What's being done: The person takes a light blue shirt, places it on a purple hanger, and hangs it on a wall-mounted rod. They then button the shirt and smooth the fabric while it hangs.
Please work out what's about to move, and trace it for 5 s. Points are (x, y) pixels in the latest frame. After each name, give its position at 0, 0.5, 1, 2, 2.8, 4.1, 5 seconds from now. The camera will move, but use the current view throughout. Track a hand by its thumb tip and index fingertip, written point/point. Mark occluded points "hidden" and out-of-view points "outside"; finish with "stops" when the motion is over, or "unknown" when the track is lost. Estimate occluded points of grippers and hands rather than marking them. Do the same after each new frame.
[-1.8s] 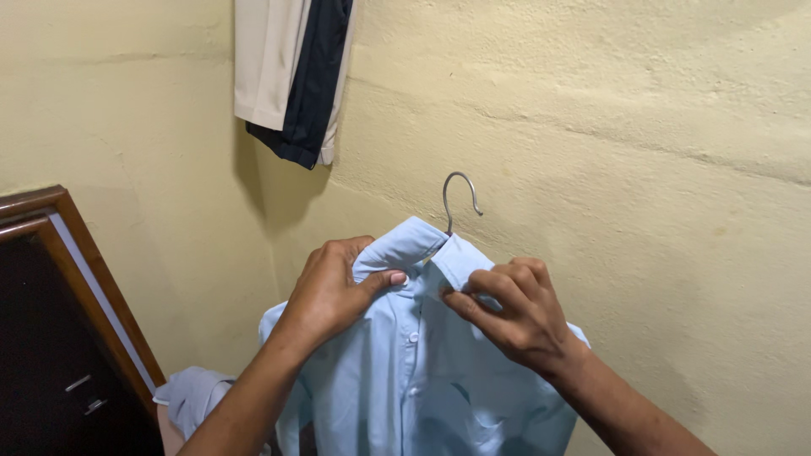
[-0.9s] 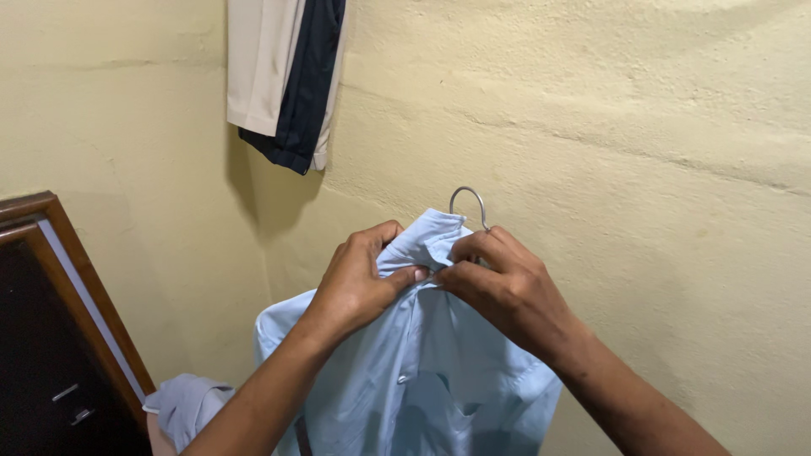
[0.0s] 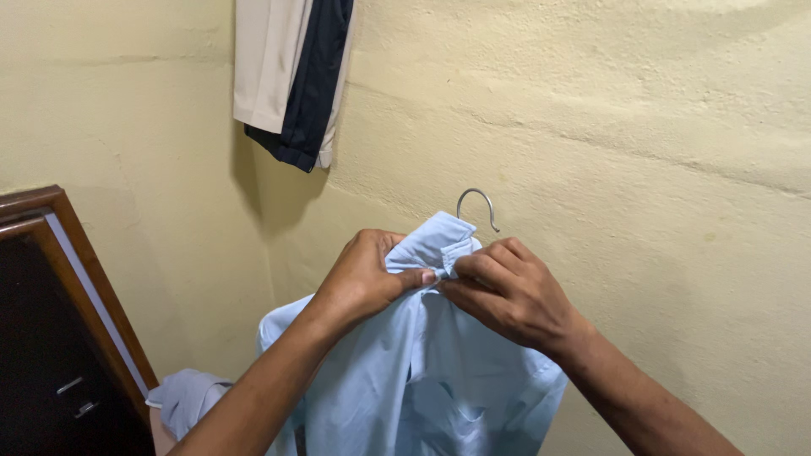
light blue shirt: (421, 365) (420, 364) (409, 369) (432, 368) (432, 373) (402, 345) (367, 333)
purple hanger with metal hook: (459, 212) (460, 213) (457, 215) (455, 218) (455, 227) (416, 183) (353, 159)
left hand: (432, 278)/(428, 260) (432, 278)/(428, 274) (433, 298)/(424, 274) (439, 291)/(449, 285) (448, 288)/(454, 284) (420, 153)/(428, 151) (348, 122)/(362, 127)
right hand: (446, 297)/(444, 287) (446, 295)/(443, 279) (444, 292)/(446, 270) (457, 287)/(479, 256) (450, 307)/(471, 233) (507, 303)/(509, 258) (522, 278)/(526, 280)

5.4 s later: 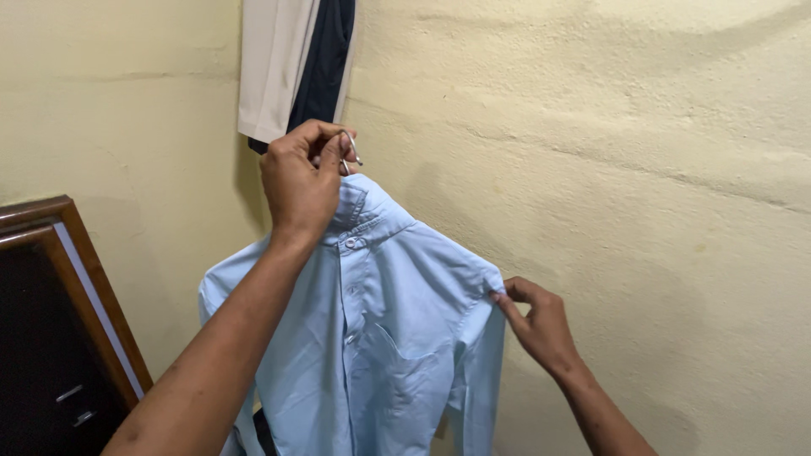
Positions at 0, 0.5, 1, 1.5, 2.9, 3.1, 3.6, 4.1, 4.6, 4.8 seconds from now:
light blue shirt: (359, 332) (386, 331) (359, 351) (400, 357) (468, 315) (482, 315) (521, 322) (517, 329) (487, 326) (480, 326)
purple hanger with metal hook: (347, 167) (340, 161) (392, 192) (443, 206) (547, 103) (543, 109) (565, 108) (580, 130) (600, 139) (576, 147)
left hand: (344, 131)/(353, 135) (335, 121)/(348, 120) (402, 155)/(408, 153) (448, 177)/(452, 165) (454, 346)/(436, 332) (465, 348)/(441, 330) (510, 356)/(495, 356) (395, 235)/(375, 214) (363, 230)/(365, 232) (375, 229)/(373, 218)
right hand: (494, 296)/(494, 292) (541, 256)/(534, 274) (488, 298)/(493, 291) (451, 206)/(438, 201) (541, 117)/(533, 129) (537, 122)/(529, 138) (556, 125)/(548, 141) (581, 146)/(571, 156) (598, 150)/(588, 168) (580, 157)/(570, 172)

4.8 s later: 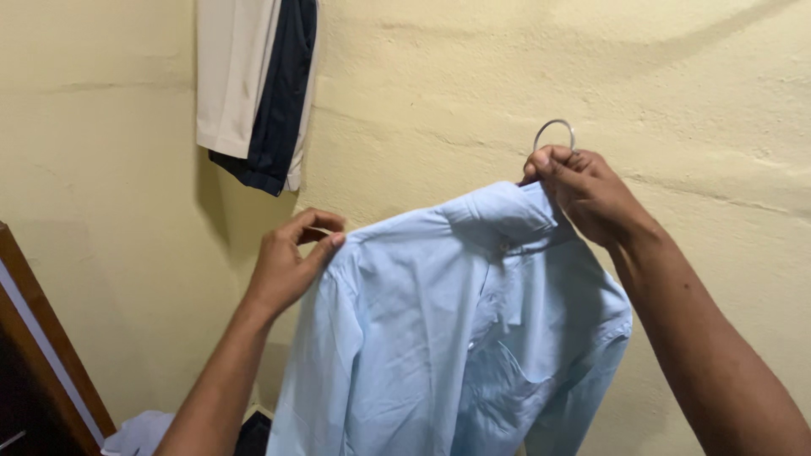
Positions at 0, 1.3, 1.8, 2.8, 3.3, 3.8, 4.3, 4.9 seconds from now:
light blue shirt: (454, 329) (444, 352) (442, 345) (460, 341) (457, 326) (454, 320) (470, 319) (451, 330)
purple hanger with metal hook: (535, 146) (485, 185) (498, 174) (520, 174) (546, 153) (557, 154) (552, 155) (539, 163)
left hand: (342, 238)/(340, 227) (426, 254)/(417, 264) (431, 254)/(420, 264) (391, 253)/(383, 239) (325, 274)/(319, 280) (344, 256)/(342, 241) (381, 247)/(372, 240) (353, 281)/(330, 229)
right hand: (540, 155)/(531, 170) (490, 196)/(487, 217) (498, 188)/(494, 206) (523, 189)/(515, 202) (547, 165)/(537, 181) (560, 165)/(551, 180) (556, 167)/(548, 177) (539, 174)/(532, 185)

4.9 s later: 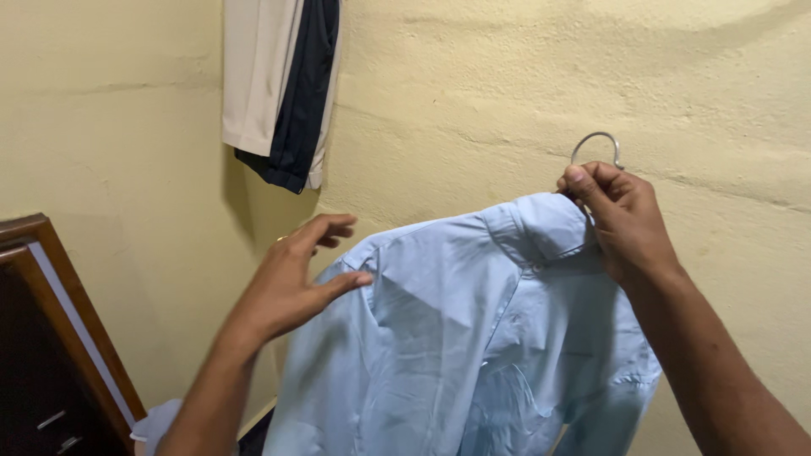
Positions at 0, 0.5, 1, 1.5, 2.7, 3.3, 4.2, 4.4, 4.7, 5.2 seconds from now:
light blue shirt: (471, 336) (492, 343) (497, 350) (487, 346) (467, 356) (401, 313) (402, 289) (404, 282) (399, 295) (377, 308)
purple hanger with metal hook: (573, 160) (575, 164) (590, 167) (581, 162) (492, 220) (381, 132) (310, 95) (299, 84) (301, 102) (320, 134)
left hand: (370, 281)/(348, 226) (379, 274)/(378, 286) (385, 285)/(377, 304) (375, 272)/(374, 288) (443, 251)/(431, 236) (343, 166)/(330, 175) (278, 142)/(296, 159) (272, 138)/(293, 156) (271, 153)/(294, 160) (286, 175)/(298, 188)
right hand: (573, 172)/(564, 183) (581, 177)/(571, 192) (598, 177)/(589, 198) (582, 178)/(572, 193) (489, 200)/(480, 213) (546, 279)/(567, 234) (611, 176)/(578, 196) (582, 183)/(570, 201) (546, 218)/(545, 220) (547, 253)/(534, 252)

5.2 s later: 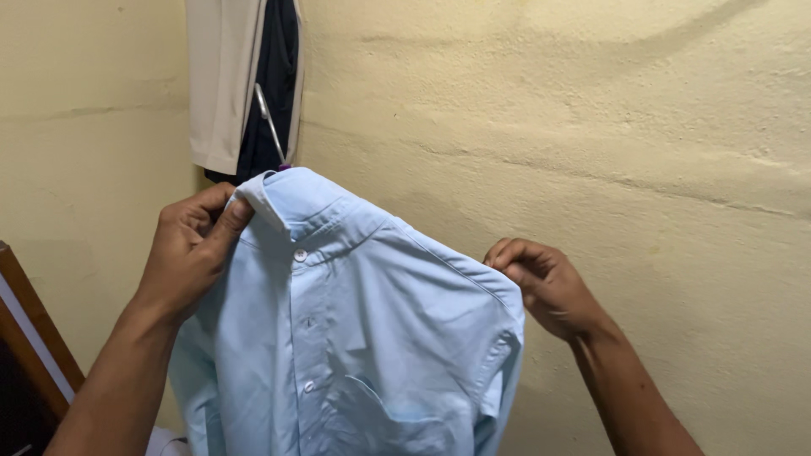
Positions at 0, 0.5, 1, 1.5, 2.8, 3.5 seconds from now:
light blue shirt: (342, 329) (353, 329) (352, 335) (372, 337) (353, 236) (346, 120)
purple hanger with metal hook: (284, 163) (280, 160) (311, 177) (363, 181) (348, 114) outside
left hand: (250, 203)/(264, 215) (251, 203)/(269, 213) (275, 211)/(287, 228) (325, 210)/(330, 230) (335, 138)/(324, 138) (233, 66)/(235, 65)
right hand: (507, 271)/(495, 269) (529, 271)/(515, 284) (520, 256)/(509, 249) (489, 271)/(487, 265) (457, 192)/(455, 199) (439, 34)/(442, 49)

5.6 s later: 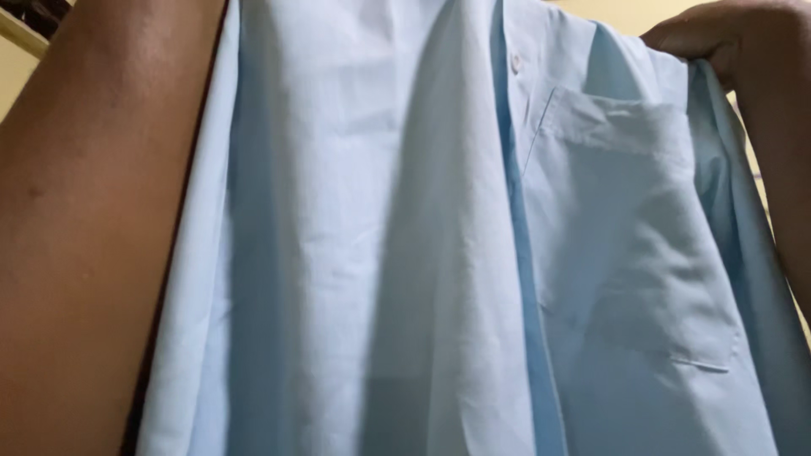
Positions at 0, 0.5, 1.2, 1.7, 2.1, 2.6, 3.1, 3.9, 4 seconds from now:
light blue shirt: (450, 234) (446, 208) (431, 210) (456, 210) (469, 230) (470, 259) (454, 283) (493, 367) (493, 367)
right hand: (581, 17)/(581, 34) (555, 1)/(559, 6) outside (582, 2)/(591, 13) (661, 47)/(665, 58) (693, 71)/(683, 98) (716, 132)/(694, 155) outside outside

